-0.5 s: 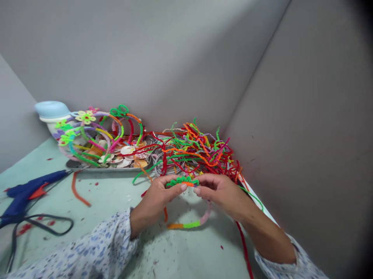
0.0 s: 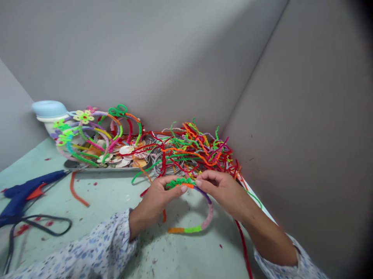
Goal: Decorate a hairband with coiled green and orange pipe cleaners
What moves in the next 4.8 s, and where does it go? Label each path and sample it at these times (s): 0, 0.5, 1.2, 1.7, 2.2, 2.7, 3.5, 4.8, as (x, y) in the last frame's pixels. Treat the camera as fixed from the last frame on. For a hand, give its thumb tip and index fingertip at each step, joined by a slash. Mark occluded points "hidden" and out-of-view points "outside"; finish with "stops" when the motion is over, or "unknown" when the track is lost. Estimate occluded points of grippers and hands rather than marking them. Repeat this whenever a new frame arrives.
multicolored hairband with green coils: (191, 185) (190, 183) (189, 183) (190, 185) (190, 187) (188, 181) (189, 172) (190, 174)
left hand: (189, 187)/(190, 186) (187, 185)/(189, 184) (187, 184)/(188, 185) (188, 185)/(189, 188) (187, 188)/(190, 187) (185, 182)/(187, 183) (178, 178)/(180, 176) (178, 177)/(181, 177)
right hand: (197, 181)/(195, 187) (194, 180)/(193, 184) (193, 181)/(193, 186) (194, 182)/(194, 187) (195, 184)/(196, 192) (194, 185)/(189, 179) (199, 173)/(196, 171) (198, 176)/(195, 174)

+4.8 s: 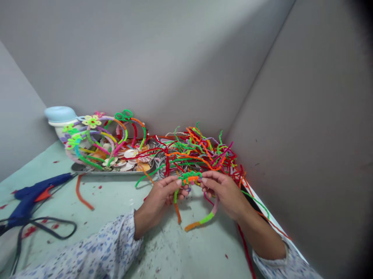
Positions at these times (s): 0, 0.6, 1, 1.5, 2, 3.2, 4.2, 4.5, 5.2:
multicolored hairband with green coils: (195, 178) (193, 179) (195, 176) (194, 177) (192, 179) (192, 186) stops
left hand: (183, 181)/(185, 181) (180, 178)/(186, 182) (180, 180)/(183, 182) (183, 185)/(186, 187) (183, 184)/(185, 185) (190, 190)/(189, 195) (189, 186)/(189, 194) (188, 183)/(188, 194) (187, 182)/(187, 193)
right hand: (203, 180)/(200, 178) (202, 181)/(199, 178) (204, 178)/(201, 176) (203, 178)/(200, 176) (201, 181)/(198, 178) (197, 188)/(191, 184) (197, 186)/(193, 185) (198, 189)/(191, 181) (196, 189)/(188, 180)

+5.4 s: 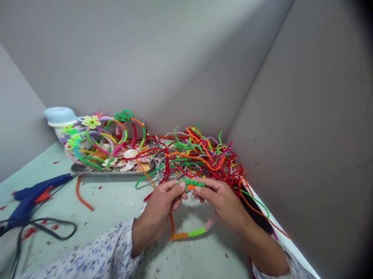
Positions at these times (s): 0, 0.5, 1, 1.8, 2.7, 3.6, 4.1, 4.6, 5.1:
multicolored hairband with green coils: (191, 186) (192, 179) (192, 175) (184, 192) (185, 196) (185, 210) (190, 209) stops
long green pipe cleaner: (156, 171) (156, 171) (156, 171) (156, 171) (156, 171) (156, 171) (156, 171) (155, 169) (168, 152)
left hand: (187, 182)/(187, 193) (182, 181)/(182, 184) (175, 178)/(182, 180) (180, 181)/(186, 184) (187, 195)/(186, 196) (171, 176)/(177, 180) (167, 173)/(173, 180) (177, 183)/(177, 190) unknown
right hand: (197, 189)/(189, 181) (198, 182)/(194, 176) (202, 176)/(200, 180) (193, 189)/(190, 193) (193, 194)/(189, 197) (192, 204)/(186, 205) (202, 179)/(194, 181) (177, 163)/(173, 161) (180, 156)/(179, 157)

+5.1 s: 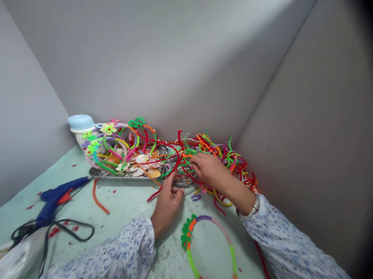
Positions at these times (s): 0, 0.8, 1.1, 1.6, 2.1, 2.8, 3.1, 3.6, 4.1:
long green pipe cleaner: (182, 160) (207, 181) (209, 181) (215, 182) (255, 178) (227, 164) stops
right hand: (192, 163)/(191, 164) (231, 180)/(228, 183) (234, 182)/(230, 184) (236, 179)/(231, 177) (202, 187)/(198, 190) (206, 186)/(210, 196) (206, 186)/(209, 197) (203, 188)/(205, 197) (213, 181)/(214, 189)

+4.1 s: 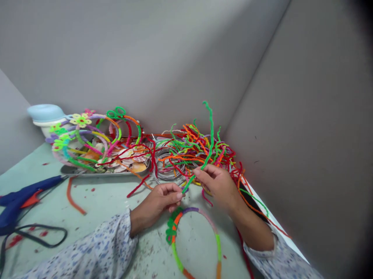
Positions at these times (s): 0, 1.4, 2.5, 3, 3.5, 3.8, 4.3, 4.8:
long green pipe cleaner: (210, 153) (207, 167) (224, 162) (225, 163) (223, 165) (226, 166) (221, 169) (218, 165)
left hand: (184, 194)/(181, 198) (184, 197)/(182, 203) (184, 201)/(179, 204) (181, 198)/(177, 201) (179, 196)/(175, 199) (179, 197)/(175, 198) (178, 194)/(175, 196) (171, 184)/(168, 188)
right hand: (196, 170)/(199, 179) (208, 162)/(214, 172) (234, 149)/(237, 161) (245, 145)/(244, 152) (256, 143)/(253, 145) (258, 143)/(257, 146) (265, 142)/(262, 144) (266, 142)/(263, 152)

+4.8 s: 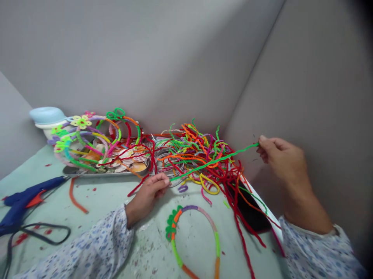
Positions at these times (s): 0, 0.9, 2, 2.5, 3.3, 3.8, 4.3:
long green pipe cleaner: (214, 162) (218, 162) (209, 156) (214, 157) (217, 153) (224, 158) (215, 152)
left hand: (170, 182)/(168, 185) (166, 173)/(164, 183) (157, 168)/(158, 178) (159, 168)/(159, 180) (165, 172)/(163, 184) (175, 184)/(174, 190) (176, 185)/(173, 192)
right hand: (260, 139)/(258, 148) (268, 147)/(283, 156) (259, 141)/(260, 149) (269, 137)/(266, 148) (272, 133)/(269, 141) (276, 132)/(274, 134) (259, 135)/(255, 136)

